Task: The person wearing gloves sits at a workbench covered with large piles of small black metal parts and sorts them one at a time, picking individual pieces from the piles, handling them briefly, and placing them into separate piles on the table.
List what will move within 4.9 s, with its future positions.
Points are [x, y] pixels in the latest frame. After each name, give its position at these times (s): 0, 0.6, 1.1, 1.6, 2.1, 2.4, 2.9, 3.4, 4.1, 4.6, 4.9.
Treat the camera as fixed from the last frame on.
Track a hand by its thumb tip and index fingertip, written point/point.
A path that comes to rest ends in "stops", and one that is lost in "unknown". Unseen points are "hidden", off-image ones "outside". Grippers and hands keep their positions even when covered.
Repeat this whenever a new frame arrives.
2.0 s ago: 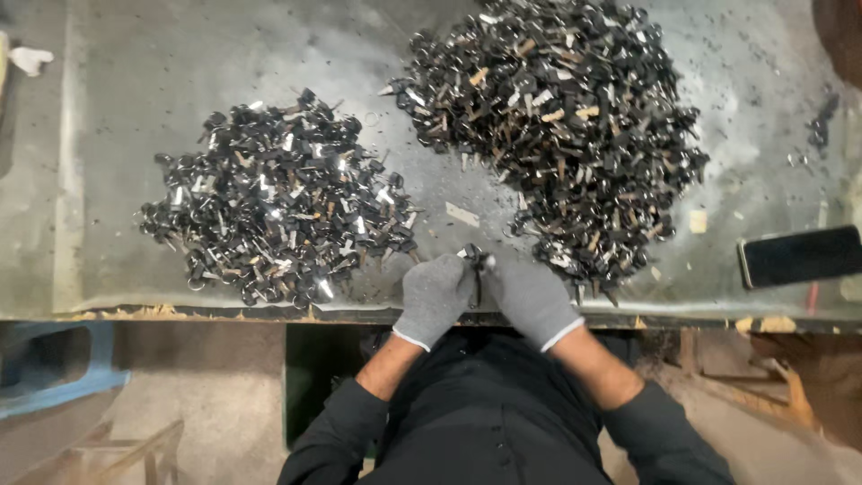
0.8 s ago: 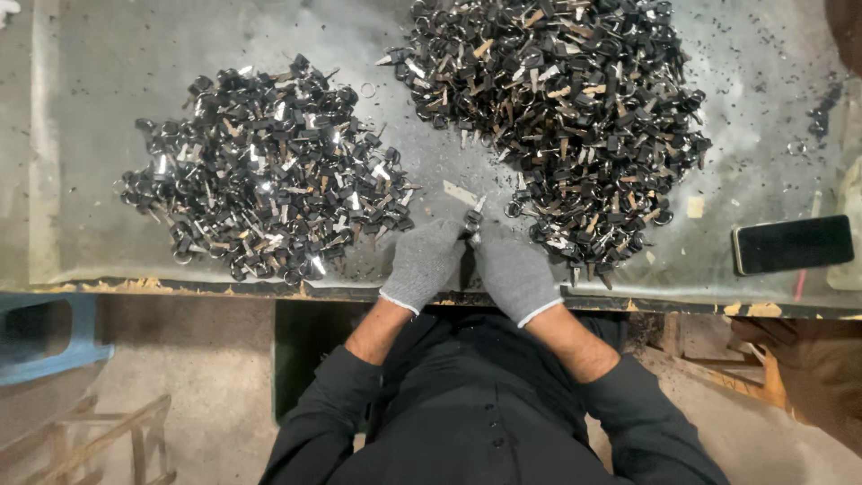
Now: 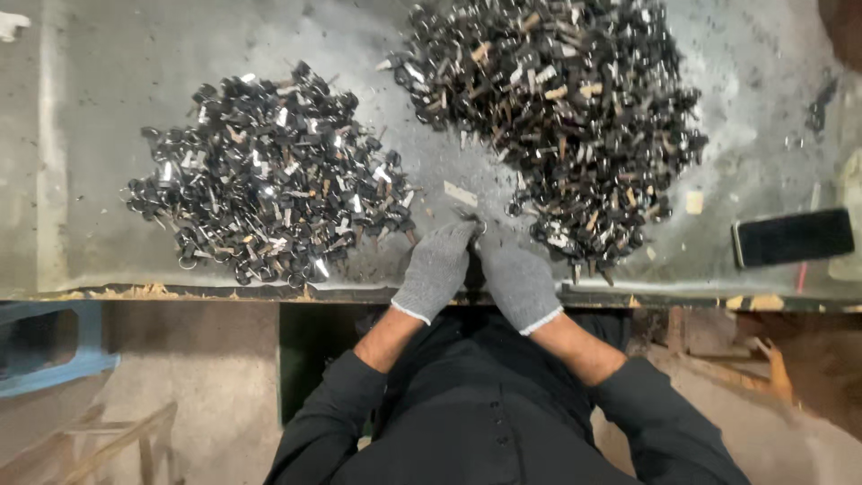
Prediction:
black-headed keys on a ring: hidden hidden hidden [500, 209] [504, 221] [485, 225] [488, 233] [486, 232] [492, 232] [492, 225] [488, 232]
small metal hand tool: hidden hidden [487, 259] [494, 267] [492, 265] [515, 235] [500, 242] hidden hidden [494, 240] [494, 240]
left hand: [464, 244]/[475, 219] [464, 248]/[458, 245] [466, 219]/[463, 203] [474, 246]/[491, 225] [501, 238]/[500, 223] [485, 242]/[484, 220] [471, 246]/[474, 234] stops
right hand: [495, 253]/[493, 230] [496, 259]/[496, 223] [491, 273]/[494, 231] [497, 281]/[515, 244] [493, 277]/[501, 257] [509, 251]/[528, 247] [490, 257]/[501, 242] [507, 251]/[511, 241] [505, 251]/[511, 245] [493, 254]/[505, 244] [504, 255]/[506, 254]

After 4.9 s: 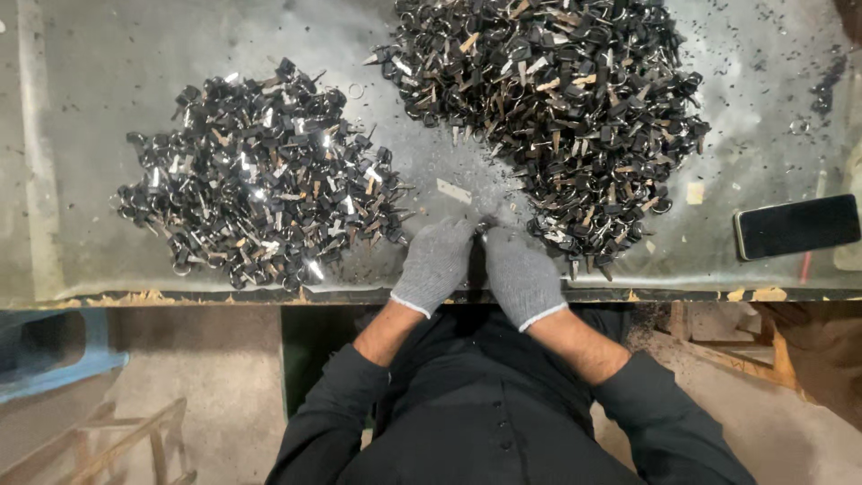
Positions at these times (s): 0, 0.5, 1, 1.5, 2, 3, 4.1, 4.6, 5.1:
small metal hand tool: [488, 235] [487, 235] [488, 241] [489, 247] [480, 241] [480, 242] hidden [490, 254] [489, 245]
left hand: [464, 243]/[469, 228] [466, 245]/[469, 224] [460, 247]/[473, 224] [466, 250]/[459, 246] [469, 250]/[464, 252] [465, 243]/[462, 235] [463, 252]/[474, 228] [467, 253]/[463, 250] [472, 253]/[465, 253]
right hand: [498, 250]/[501, 248] [478, 252]/[489, 245] [491, 250]/[498, 239] [486, 263]/[499, 246] [484, 241]/[494, 239] [489, 250]/[498, 241] [498, 251]/[498, 235] [496, 264]/[503, 244] [502, 250]/[511, 241]

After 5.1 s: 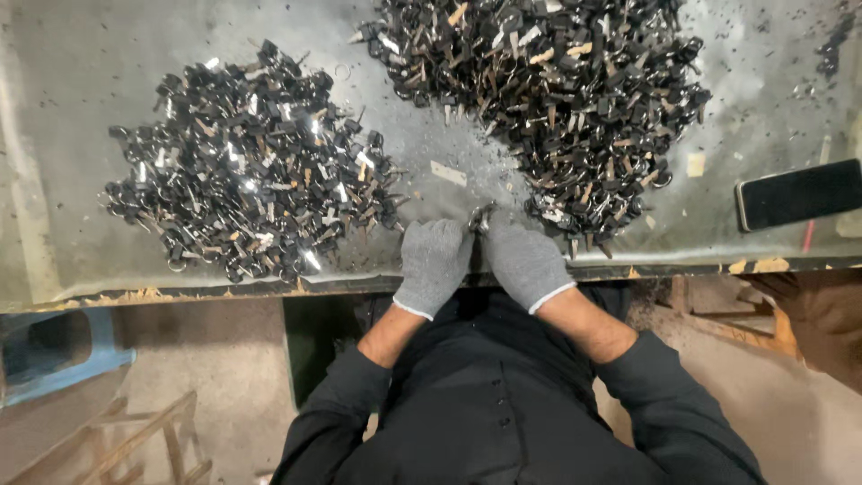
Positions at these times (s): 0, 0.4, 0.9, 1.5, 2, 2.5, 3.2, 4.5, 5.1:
black-headed keys on a ring: hidden hidden hidden hidden hidden hidden [499, 173] [490, 243] [505, 234]
small metal hand tool: [485, 226] [477, 234] [478, 241] [479, 239] [489, 231] [488, 230] [508, 236] [506, 257] [523, 241]
left hand: [467, 235]/[460, 236] [465, 239]/[459, 242] [464, 242]/[460, 240] [465, 248]/[462, 245] [471, 242]/[467, 243] [483, 181]/[484, 161] [492, 173]/[490, 136] [480, 248]/[475, 234] [475, 251]/[486, 236]
right hand: [498, 231]/[507, 222] [483, 249]/[493, 235] [499, 237]/[491, 196] [495, 248]/[498, 244] [493, 240]/[496, 194] [497, 250]/[506, 233] [497, 250]/[511, 209] [490, 258]/[501, 228] [499, 249]/[510, 217]

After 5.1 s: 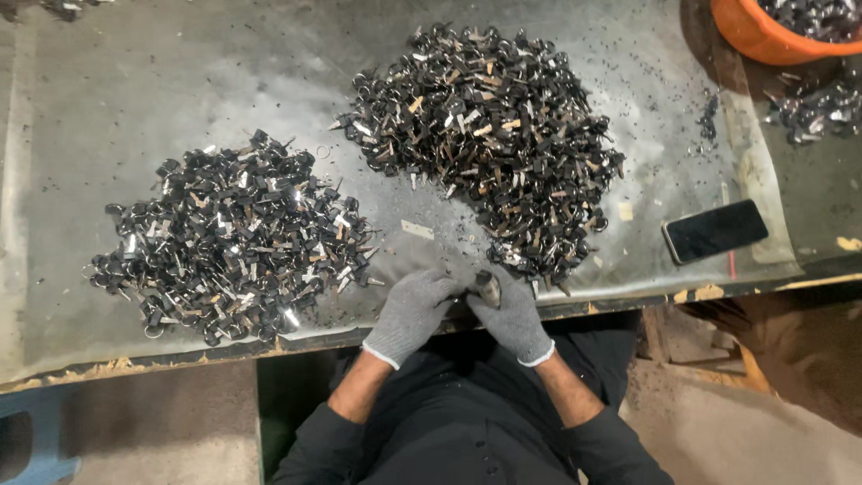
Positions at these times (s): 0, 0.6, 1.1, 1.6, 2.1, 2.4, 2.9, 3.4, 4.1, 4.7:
black-headed keys on a ring: [473, 284] [459, 264] [461, 261] [459, 267] [454, 255] [450, 258] [454, 255] [453, 257] [453, 270] [455, 258]
small metal hand tool: [490, 290] [468, 279] [457, 275] [458, 276] [455, 266] hidden hidden hidden [461, 280] [452, 299]
left hand: [447, 302]/[455, 287] [441, 278]/[423, 243] [443, 280]/[441, 272] [442, 280]/[443, 271] [443, 275]/[443, 262] [442, 277]/[445, 266] [435, 277]/[441, 260] [440, 283]/[436, 274] [442, 294]/[438, 295] [453, 273]/[465, 259]
right hand: [469, 299]/[476, 269] [463, 293]/[474, 271] [466, 283]/[474, 277] [471, 286]/[476, 279] [458, 281]/[466, 268] [467, 280]/[466, 263] [472, 288]/[468, 262] [463, 287]/[469, 260] [462, 294]/[461, 261] [456, 313]/[465, 295]

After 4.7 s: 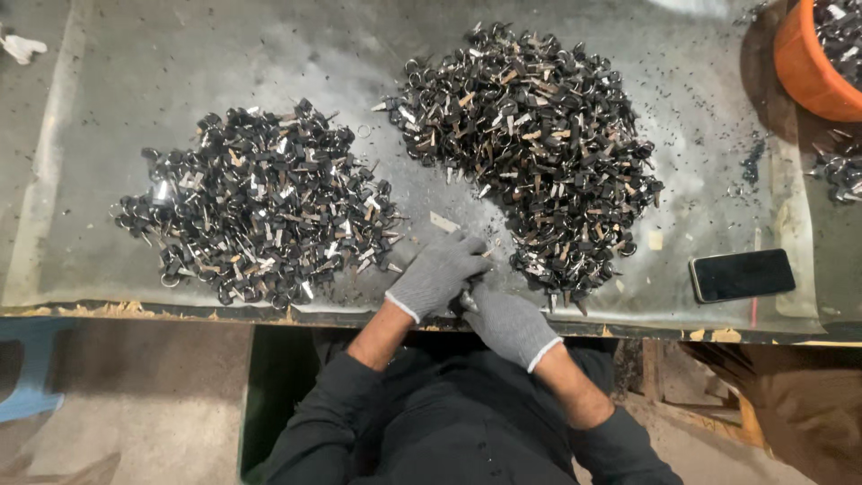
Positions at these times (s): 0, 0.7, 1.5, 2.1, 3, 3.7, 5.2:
black-headed keys on a ring: [478, 259] [469, 274] [464, 274] [470, 266] [470, 264] [472, 269] [471, 280]
small metal hand tool: [466, 299] [479, 289] hidden hidden hidden [471, 280] hidden
left hand: [474, 273]/[488, 262] [460, 285]/[449, 244] [458, 285]/[453, 274] [455, 291]/[454, 278] [449, 284]/[456, 274] [453, 285]/[456, 276] [454, 290]/[452, 287]
right hand: [468, 314]/[480, 298] [473, 304]/[492, 287] [480, 287]/[486, 280] [474, 294]/[487, 263] [474, 287]/[485, 279] [479, 288]/[490, 280] [480, 297]/[486, 291]

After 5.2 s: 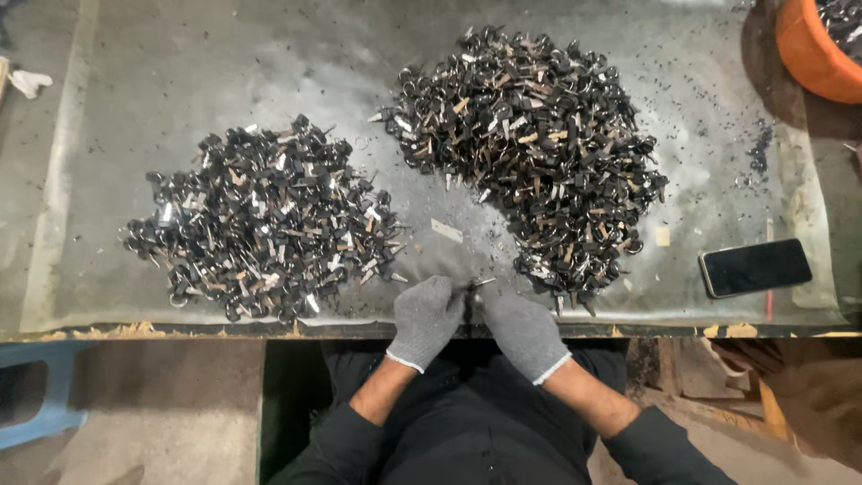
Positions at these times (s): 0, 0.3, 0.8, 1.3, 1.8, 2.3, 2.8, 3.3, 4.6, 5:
black-headed keys on a ring: hidden hidden hidden hidden hidden [463, 259] [466, 298] [494, 301] [462, 281] [463, 281]
small metal hand tool: hidden [477, 289] [475, 286] [479, 288] [520, 331] [523, 271] [495, 309] [513, 308] [476, 291] [469, 294]
left hand: [459, 295]/[456, 293] [460, 299]/[457, 296] [461, 291]/[453, 295] [462, 296]/[454, 297] [515, 282]/[515, 257] [444, 268]/[450, 251] [462, 303]/[469, 281] [489, 330]/[495, 316] [453, 298]/[448, 290] [449, 303]/[449, 292]
right hand: [485, 301]/[491, 295] [469, 298]/[476, 300] [482, 293]/[492, 291] [478, 298]/[492, 291] [524, 340]/[529, 327] [517, 282]/[525, 272] [484, 317]/[478, 291] [495, 330]/[499, 282] [470, 302]/[477, 296] [464, 303]/[479, 299]

